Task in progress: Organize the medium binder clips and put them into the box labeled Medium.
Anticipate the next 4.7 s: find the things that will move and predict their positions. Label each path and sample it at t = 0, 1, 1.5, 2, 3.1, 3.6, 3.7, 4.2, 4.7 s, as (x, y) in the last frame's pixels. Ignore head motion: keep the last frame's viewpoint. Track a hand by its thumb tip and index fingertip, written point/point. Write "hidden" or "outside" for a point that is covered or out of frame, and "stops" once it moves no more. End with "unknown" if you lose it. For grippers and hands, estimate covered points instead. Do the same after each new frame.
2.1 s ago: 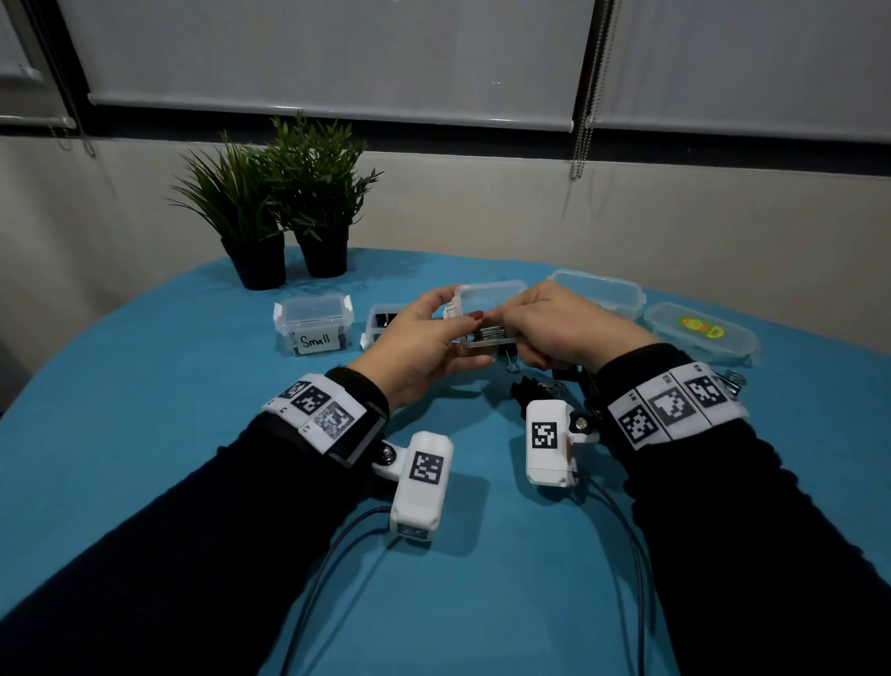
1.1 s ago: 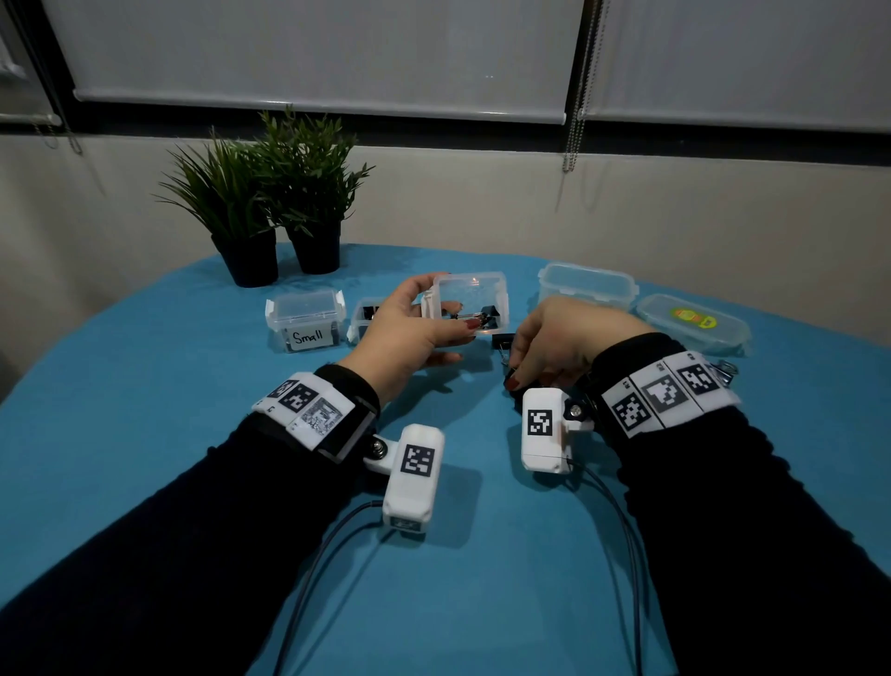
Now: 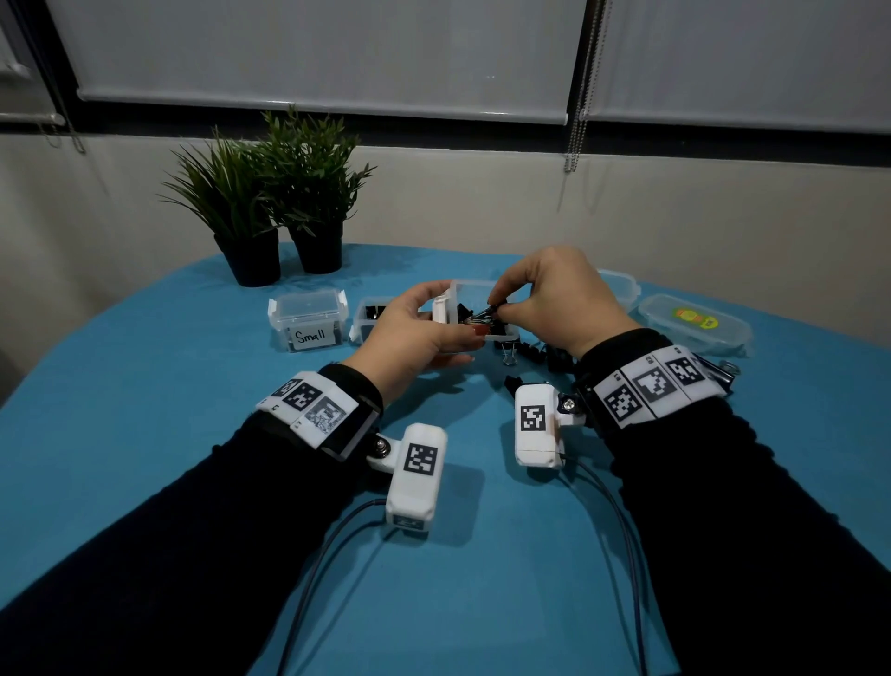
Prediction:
black medium binder clip: (512, 382) (512, 382) (512, 382) (512, 382) (505, 267) (473, 286) (474, 290) (479, 298) (475, 279)
left hand: (477, 333)/(458, 287) (465, 313)/(452, 283) (469, 309)/(452, 281) (460, 306)/(442, 280) (454, 281)/(456, 286) (453, 292)/(466, 286) (455, 294)/(468, 287) (460, 298)/(470, 287) (456, 291)/(467, 282)
right hand: (499, 307)/(489, 302) (499, 312)/(474, 305) (522, 314)/(472, 311) (534, 277)/(512, 280) (515, 254)/(511, 264) (470, 290)/(482, 291) (471, 292)/(483, 291) (479, 284)/(487, 293) (479, 280)/(489, 270)

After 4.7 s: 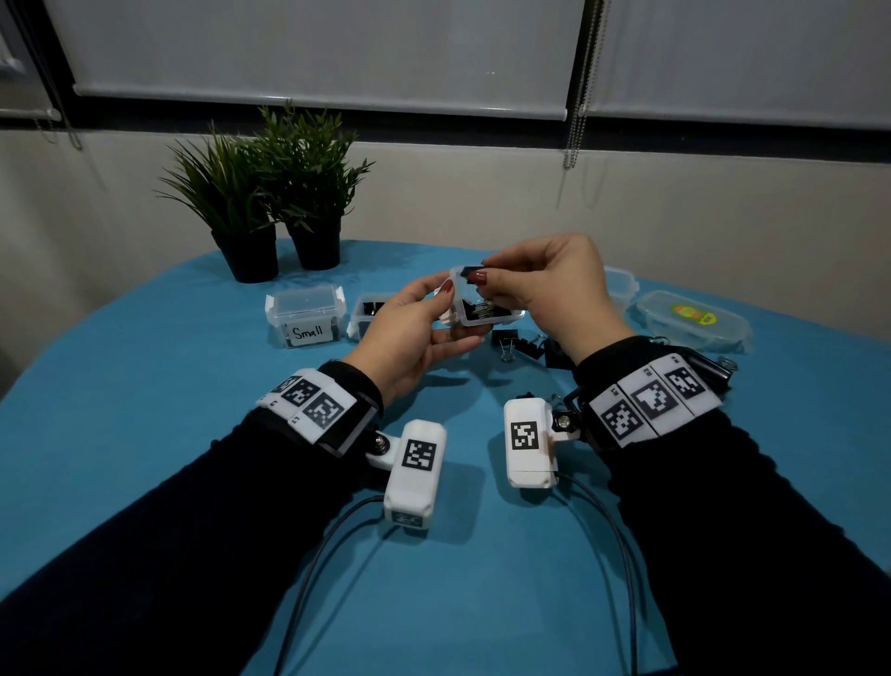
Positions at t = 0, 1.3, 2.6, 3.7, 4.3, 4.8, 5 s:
clear box labeled MEDIUM in bold capitals: (484, 297) (466, 297) (459, 308) (475, 297) (480, 304) (485, 305) (487, 304)
black medium binder clip: (472, 275) (463, 299) hidden hidden hidden hidden hidden
black medium binder clip: (528, 394) (528, 394) (528, 394) (522, 375) (495, 270) (478, 280) (481, 269)
left hand: (454, 287)/(464, 278) (457, 271)/(461, 273) (444, 302)/(443, 286) (468, 324)/(456, 282) (474, 328)/(461, 283) stops
right hand: (477, 276)/(486, 266) (500, 297)/(473, 285) (462, 305)/(485, 297) (515, 377)/(507, 366) (494, 287)/(509, 259) (487, 284)/(485, 267) (490, 277)/(494, 256)

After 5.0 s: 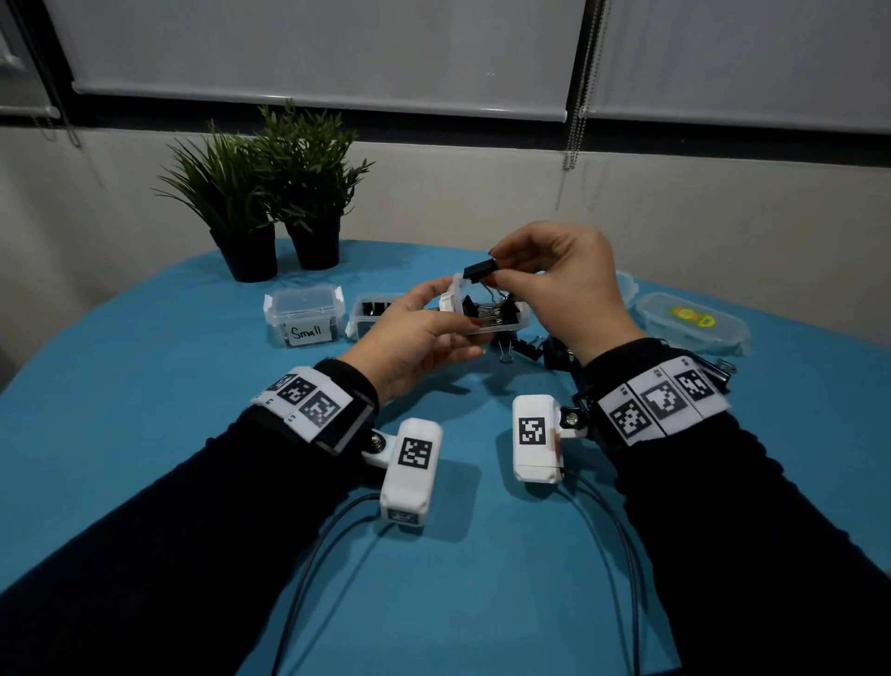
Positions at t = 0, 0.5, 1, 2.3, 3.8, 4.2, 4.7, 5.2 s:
clear box labeled MEDIUM in bold capitals: (486, 305) (476, 305) (473, 306) (459, 302) stops
black medium binder clip: (480, 270) (467, 288) (462, 287) (459, 302) hidden hidden hidden hidden
black medium binder clip: (504, 342) (504, 342) (504, 342) (504, 342) (534, 263) (485, 271) (484, 283) (477, 282)
left hand: (476, 326)/(466, 282) (472, 301)/(465, 283) (466, 305)/(457, 283) (455, 282)/(440, 276) (450, 293)/(432, 278) (452, 293)/(436, 279) stops
right hand: (489, 279)/(493, 257) (483, 288)/(475, 281) (474, 283)/(467, 274) (493, 302)/(472, 288) (520, 272)/(520, 253) (489, 282)/(482, 259) (477, 291)/(476, 275) (475, 291)/(475, 274)

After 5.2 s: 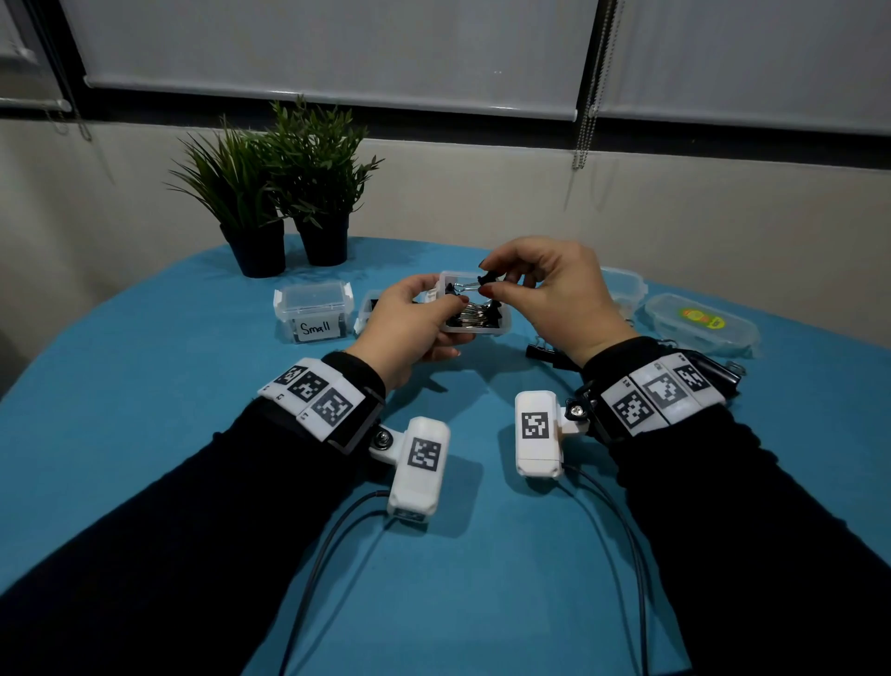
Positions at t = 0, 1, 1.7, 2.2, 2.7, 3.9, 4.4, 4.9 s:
black medium binder clip: (487, 280) (489, 308) (493, 306) hidden hidden hidden hidden hidden
black medium binder clip: (537, 353) (537, 353) (537, 353) (537, 353) (527, 333) (484, 284) (482, 293) (491, 288)
right hand: (485, 289)/(486, 271) (502, 309)/(473, 298) (516, 296)/(482, 292) (533, 349)/(527, 332) (522, 332)/(518, 317) (494, 288)/(486, 277) (488, 286)/(473, 279) (493, 280)/(496, 273)

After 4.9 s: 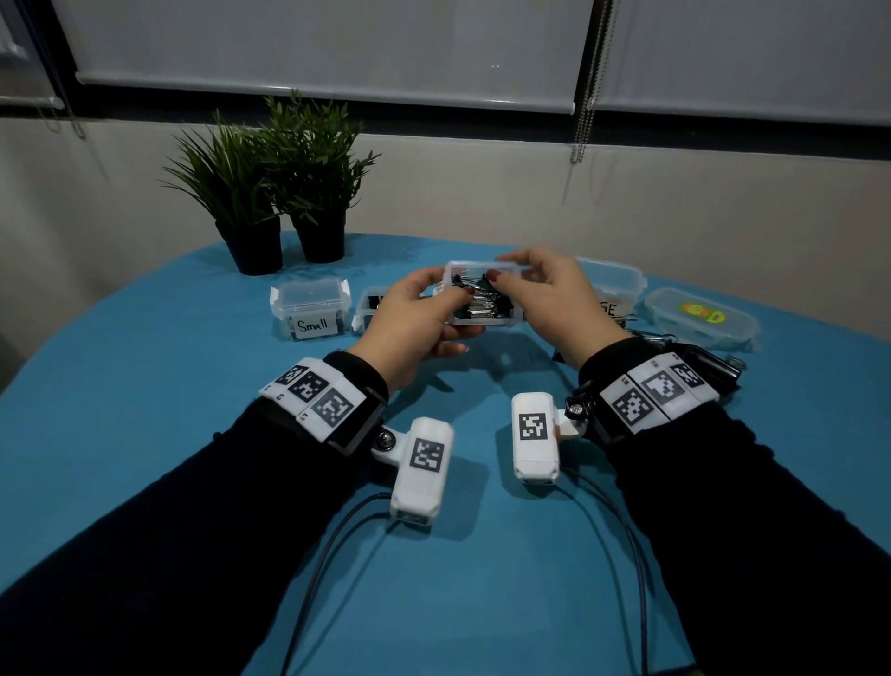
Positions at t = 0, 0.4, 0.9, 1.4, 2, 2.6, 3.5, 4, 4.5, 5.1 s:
clear box labeled MEDIUM in bold capitals: (483, 293) (487, 319) (472, 349) (471, 344) (494, 322) (486, 318) (454, 338) (450, 349) stops
clear box labeled Medium in thin letters: (368, 307) (368, 307) (368, 307) (391, 313) (426, 340) (443, 356) (439, 276) (445, 304) stops
left hand: (467, 288)/(464, 273) (493, 320)/(478, 307) (459, 363)/(427, 331) (373, 316)/(391, 317) (448, 302)/(428, 313) (424, 364)/(438, 316) (436, 279)/(423, 251) (455, 311)/(437, 271) (443, 326)/(431, 280) (448, 337)/(442, 274)
right hand: (491, 275)/(494, 268) (483, 298)/(493, 309) (465, 313)/(477, 318) (483, 375)/(474, 325) (507, 343)/(504, 309) (479, 335)/(503, 297) (467, 363)/(463, 312) (465, 303)/(461, 285) (464, 307)/(458, 292) (467, 309)/(469, 296)

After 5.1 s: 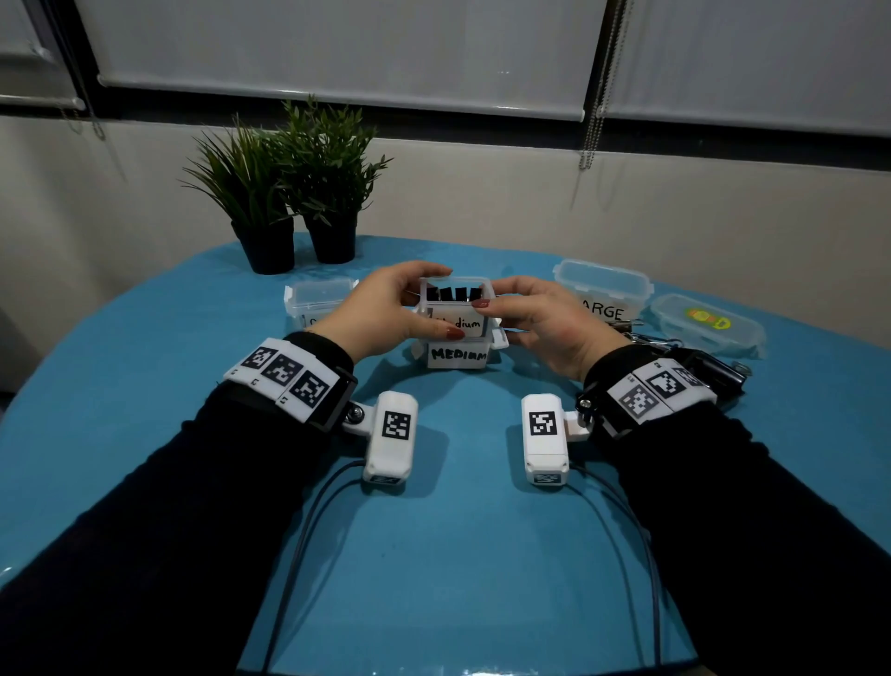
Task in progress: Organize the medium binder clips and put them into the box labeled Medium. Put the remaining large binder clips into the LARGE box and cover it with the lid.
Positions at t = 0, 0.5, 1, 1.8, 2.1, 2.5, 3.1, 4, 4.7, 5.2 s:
clear box labeled MEDIUM in bold capitals: (458, 350) (458, 350) (458, 350) (460, 346) (460, 346) (459, 344) (460, 336) (459, 336) (453, 335) (451, 333)
left hand: (457, 337)/(452, 276) (462, 332)/(464, 266) (463, 330)/(462, 265) (448, 339)/(406, 296) (435, 337)/(417, 336) (436, 334)/(413, 326) (431, 326)/(417, 315) (421, 298)/(417, 308) (427, 266)/(414, 300) (431, 249)/(424, 229)
right hand: (477, 311)/(478, 298) (489, 278)/(495, 315) (493, 278)/(490, 292) (474, 285)/(479, 299) (475, 290)/(477, 302) (474, 283)/(491, 295) (476, 277)/(479, 299) (471, 277)/(488, 295) (470, 273)/(486, 294) (485, 286)/(494, 297)

